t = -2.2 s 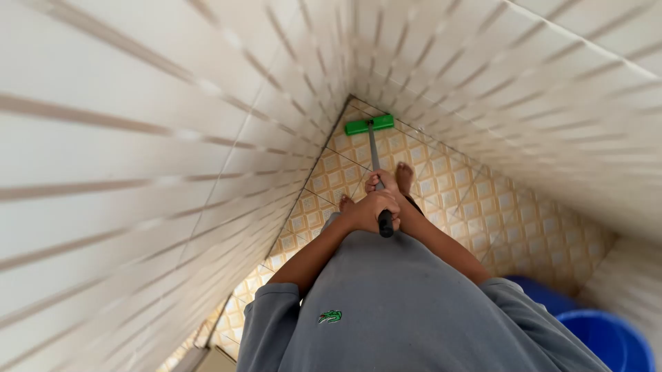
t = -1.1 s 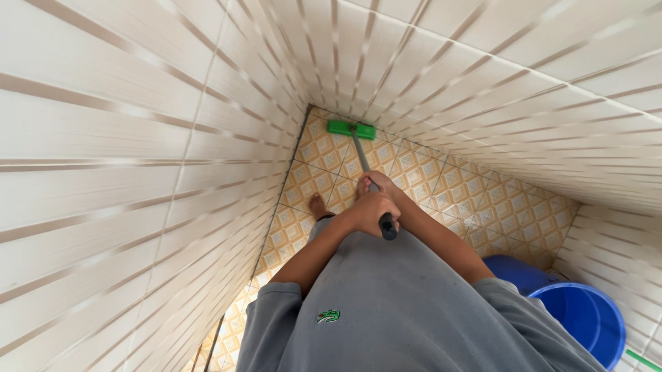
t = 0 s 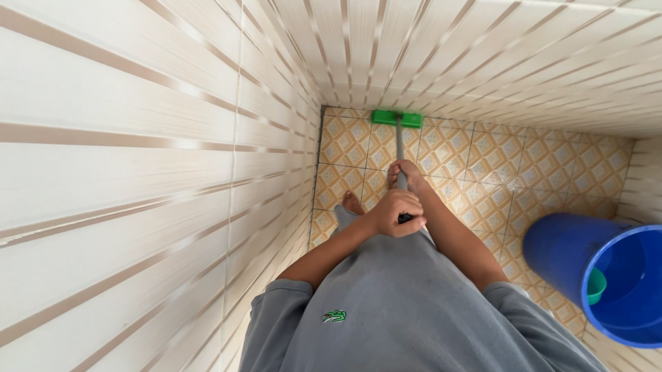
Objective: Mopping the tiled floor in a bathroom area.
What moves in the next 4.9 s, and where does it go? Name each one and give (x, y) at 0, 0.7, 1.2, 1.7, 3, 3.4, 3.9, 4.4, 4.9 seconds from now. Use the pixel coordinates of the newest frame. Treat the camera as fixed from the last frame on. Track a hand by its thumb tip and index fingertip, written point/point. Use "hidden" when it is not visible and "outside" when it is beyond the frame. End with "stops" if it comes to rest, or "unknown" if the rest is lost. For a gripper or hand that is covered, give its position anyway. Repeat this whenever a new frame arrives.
green floor mop with gray handle: (399, 147) (373, 149) (358, 150) (410, 152) (432, 158) (440, 161) (507, 168) (532, 169) (486, 167)
left hand: (423, 220)/(408, 224) (382, 221)/(371, 228) (384, 227)/(370, 232) (440, 236)/(421, 239) (474, 234)/(454, 243) (497, 240)/(474, 248) (568, 252)/(545, 257) (574, 244)/(554, 248) (539, 245)/(520, 253)
right hand: (389, 163)/(400, 166) (360, 166)/(365, 169) (345, 169)/(354, 171) (389, 172)/(399, 175) (407, 174)/(412, 176) (415, 176)/(429, 181) (473, 180)/(482, 184) (486, 180)/(494, 182) (449, 180)/(459, 182)

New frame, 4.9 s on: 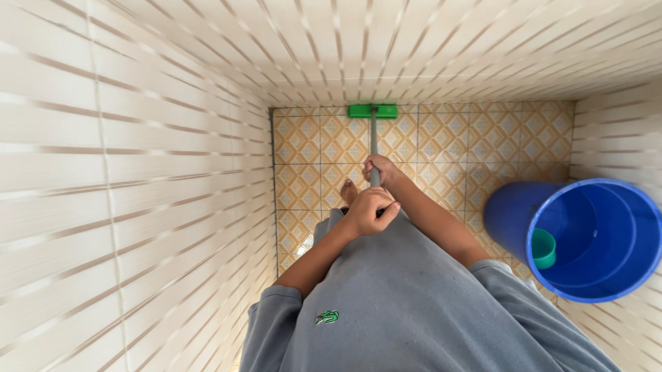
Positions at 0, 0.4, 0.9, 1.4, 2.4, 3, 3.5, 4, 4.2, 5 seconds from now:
green floor mop with gray handle: (373, 139) (340, 143) (353, 144) (427, 140) (518, 144) (492, 146) (541, 142) (558, 148) (543, 154) (481, 227)
left hand: (398, 205)/(385, 216) (380, 211)/(361, 222) (408, 215)/(393, 223) (486, 215)/(467, 222) (578, 219)/(555, 229) (604, 225)/(578, 235) (636, 222)/(605, 228) (620, 229)/(593, 235) (602, 241)/(574, 248) (535, 334)/(524, 342)
right hand: (363, 160)/(371, 161) (338, 163)/(349, 164) (352, 162)/(363, 163) (412, 159)/(425, 162) (478, 165)/(488, 168) (463, 169)/(477, 171) (503, 161)/(518, 165) (515, 169)/(525, 173) (501, 176)/(509, 179) (457, 227)/(462, 238)

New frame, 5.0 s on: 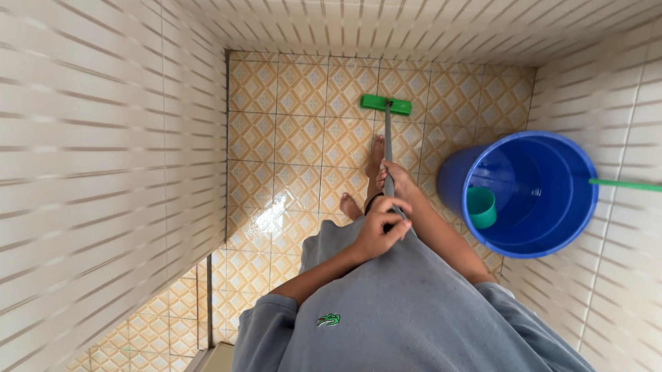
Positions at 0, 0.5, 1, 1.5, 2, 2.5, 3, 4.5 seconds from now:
green floor mop with gray handle: (388, 137) (395, 158) (419, 135) (438, 94) (448, 90) (448, 108) (430, 152) (414, 139)
left hand: (409, 225)/(399, 235) (391, 219)/(401, 230) (412, 200)/(421, 208) (439, 166)/(451, 173) (453, 164)/(465, 168) (447, 182)/(458, 191) (427, 217)/(440, 227) (408, 208)/(422, 220)
right hand: (381, 157)/(384, 167) (390, 173)/(388, 177) (405, 163)/(405, 167) (426, 130)/(430, 127) (434, 124)/(435, 125) (438, 152)/(438, 149) (419, 183)/(414, 191) (405, 182)/(403, 181)

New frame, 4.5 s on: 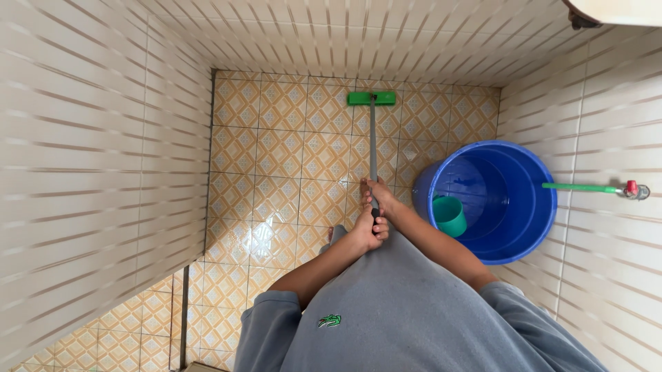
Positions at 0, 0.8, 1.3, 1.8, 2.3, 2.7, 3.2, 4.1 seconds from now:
green floor mop with gray handle: (372, 136) (377, 121) (371, 148) (355, 183) (341, 202) (333, 191) (329, 148) (330, 110)
left hand: (368, 201)/(380, 212) (374, 181)/(387, 193) (369, 204)/(380, 218) (356, 237)/(365, 250) (337, 254)/(348, 272) (329, 245)/(339, 260) (328, 209)/(338, 219) (328, 167)/(339, 177)
right hand: (367, 179)/(366, 178) (373, 161)/(374, 160) (363, 183)/(366, 189) (348, 215)/(354, 215) (333, 232)/(338, 242) (326, 226)/(331, 223) (323, 188)/(320, 185) (328, 149)/(330, 155)

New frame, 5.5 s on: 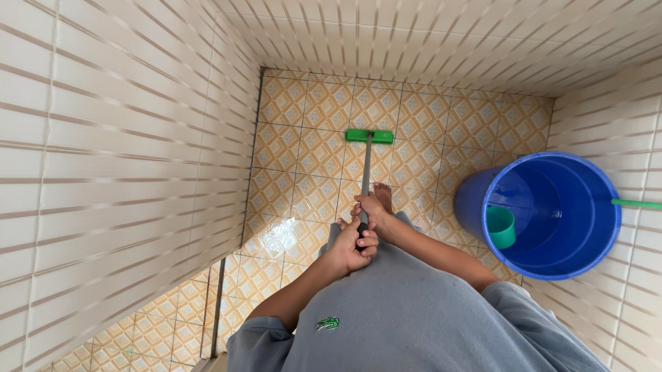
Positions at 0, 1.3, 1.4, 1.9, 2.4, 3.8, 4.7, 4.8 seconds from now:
green floor mop with gray handle: (366, 166) (372, 126) (373, 123) (373, 127) (357, 160) (325, 157) (330, 115) (330, 115)
left hand: (356, 217)/(371, 226) (365, 184)/(378, 191) (367, 180)/(379, 187) (366, 185)/(379, 192) (350, 212)/(363, 222) (320, 214)/(330, 222) (324, 166)/(335, 175) (324, 167)/(335, 175)
right hand: (353, 195)/(359, 195) (363, 163)/(369, 157) (364, 159)/(368, 157) (365, 163)/(368, 161) (349, 190)/(353, 189) (318, 191)/(318, 189) (325, 149)/(331, 149) (325, 149)/(331, 149)

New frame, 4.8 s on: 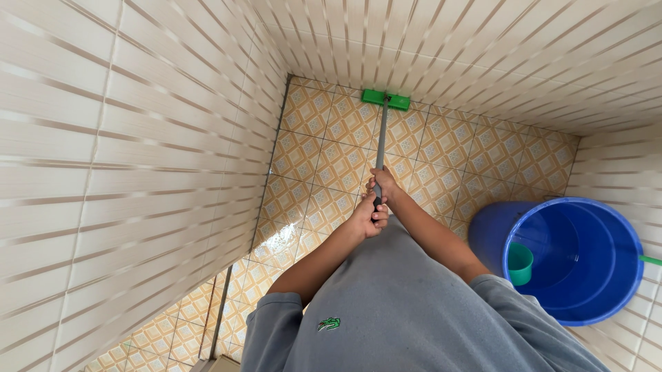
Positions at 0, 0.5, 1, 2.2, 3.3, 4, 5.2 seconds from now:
green floor mop with gray handle: (382, 135) (375, 152) (359, 180) (360, 148) (364, 123) (322, 161) (299, 164)
left hand: (372, 189)/(384, 199) (364, 210)/(374, 219) (352, 232)/(363, 242) (355, 207)/(365, 214) (357, 183)/(367, 189) (318, 212)/(325, 222) (296, 217)/(301, 228)
right hand: (370, 168)/(375, 168) (360, 186)/(364, 192) (347, 209)/(355, 216) (350, 186)/(354, 189) (355, 161)/(358, 169) (321, 188)/(324, 198) (292, 196)/(297, 185)

